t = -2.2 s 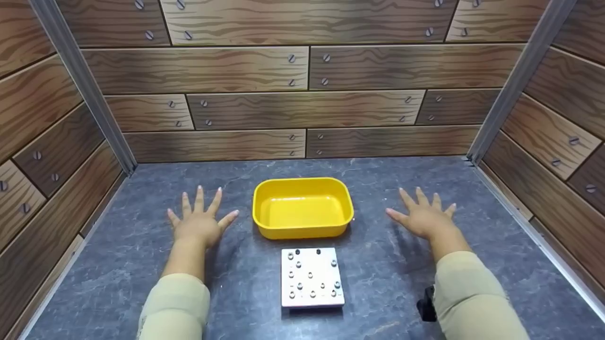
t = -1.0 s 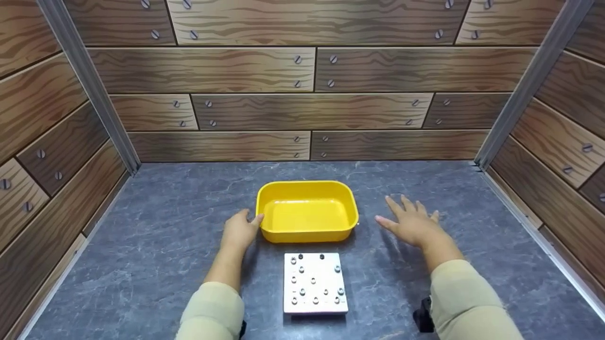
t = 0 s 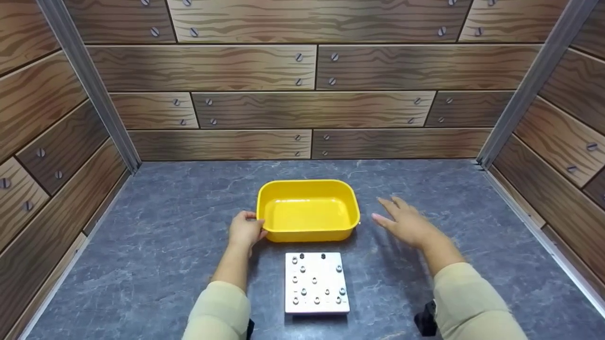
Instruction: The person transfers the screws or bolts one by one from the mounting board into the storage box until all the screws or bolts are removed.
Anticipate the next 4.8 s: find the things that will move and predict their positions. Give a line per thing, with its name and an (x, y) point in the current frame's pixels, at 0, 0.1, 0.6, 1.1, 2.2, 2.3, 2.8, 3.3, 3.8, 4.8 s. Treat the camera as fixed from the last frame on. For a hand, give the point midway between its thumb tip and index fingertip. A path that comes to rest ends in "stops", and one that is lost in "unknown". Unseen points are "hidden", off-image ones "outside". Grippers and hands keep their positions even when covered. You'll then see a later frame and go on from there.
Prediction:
black screw: (323, 256) (323, 256) (323, 256) (323, 256) (322, 254) (322, 254) (323, 238) (329, 231) (333, 226) hidden
right hand: (381, 210) (372, 211) (338, 236) (330, 256) (330, 257) (329, 256) (331, 237) (344, 221) (349, 220) (327, 229)

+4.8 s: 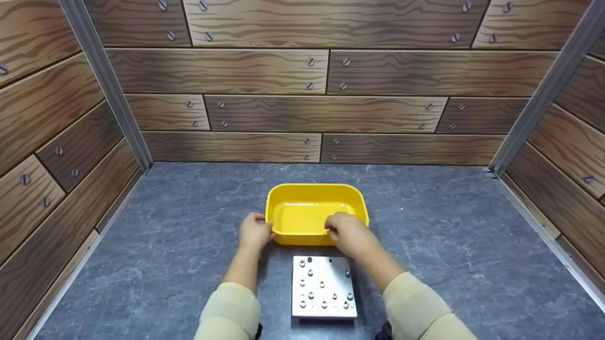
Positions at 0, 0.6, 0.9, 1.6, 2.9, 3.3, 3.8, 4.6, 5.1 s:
black screw: (309, 259) (309, 259) (310, 258) (309, 257) (323, 263) (325, 260) (337, 229) stops
right hand: (335, 233) (319, 261) (319, 262) (318, 261) (335, 264) (336, 261) (347, 234) (361, 227) (362, 226)

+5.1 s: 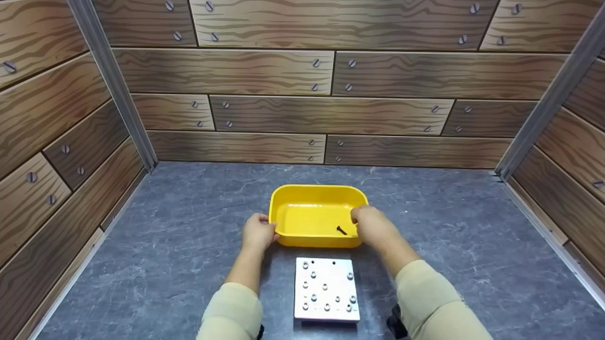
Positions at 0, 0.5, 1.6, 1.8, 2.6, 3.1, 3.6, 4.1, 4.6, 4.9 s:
silver bolt: (305, 265) (305, 265) (306, 263) (305, 262) (304, 261) (303, 256) (311, 238) (342, 222) (352, 229) hidden
right hand: (366, 229) (350, 233) (314, 268) (314, 268) (313, 268) (311, 261) (323, 242) (353, 227) (363, 227) (364, 228)

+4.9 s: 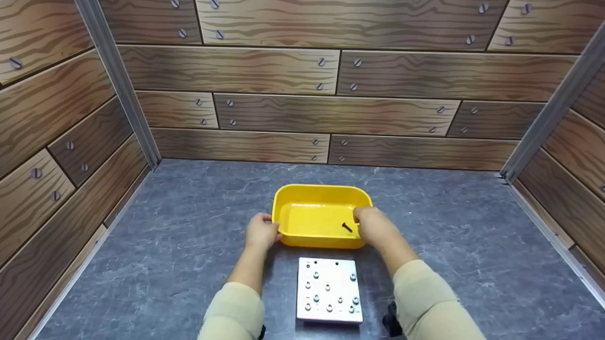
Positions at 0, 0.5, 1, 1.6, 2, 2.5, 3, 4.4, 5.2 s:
silver bolt: (308, 285) (308, 285) (308, 285) (308, 285) (308, 283) (307, 281) (307, 279) (349, 223) (356, 235)
right hand: (367, 229) (360, 230) (338, 241) (318, 279) (318, 285) (317, 286) (316, 284) (353, 228) (356, 232)

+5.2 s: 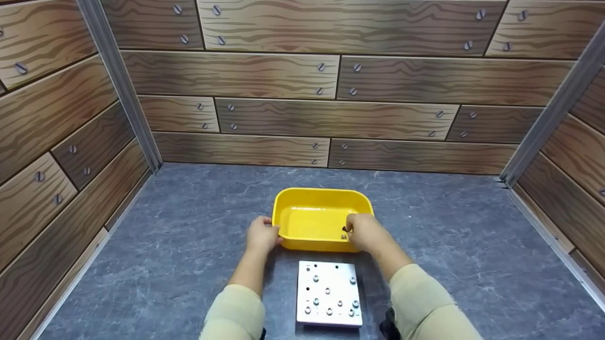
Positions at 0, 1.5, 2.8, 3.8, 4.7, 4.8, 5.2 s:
silver bolt: (328, 290) (328, 290) (326, 287) (327, 276) (356, 232) stops
right hand: (356, 236) (342, 257) (336, 291) (338, 277) (364, 235) stops

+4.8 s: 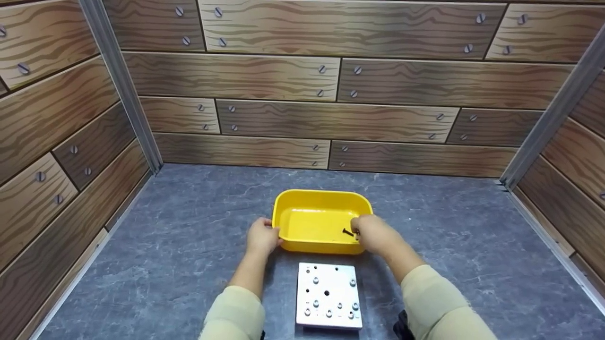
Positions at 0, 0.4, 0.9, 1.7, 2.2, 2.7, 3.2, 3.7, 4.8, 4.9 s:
silver bolt: (307, 313) (307, 313) (307, 313) (307, 313) (307, 313) (307, 309) (306, 311) (306, 311) (316, 272) (321, 260)
right hand: (365, 238) (367, 239) (363, 237) (336, 259) (322, 289) (318, 310) (316, 314) (316, 315) (325, 275) (331, 263)

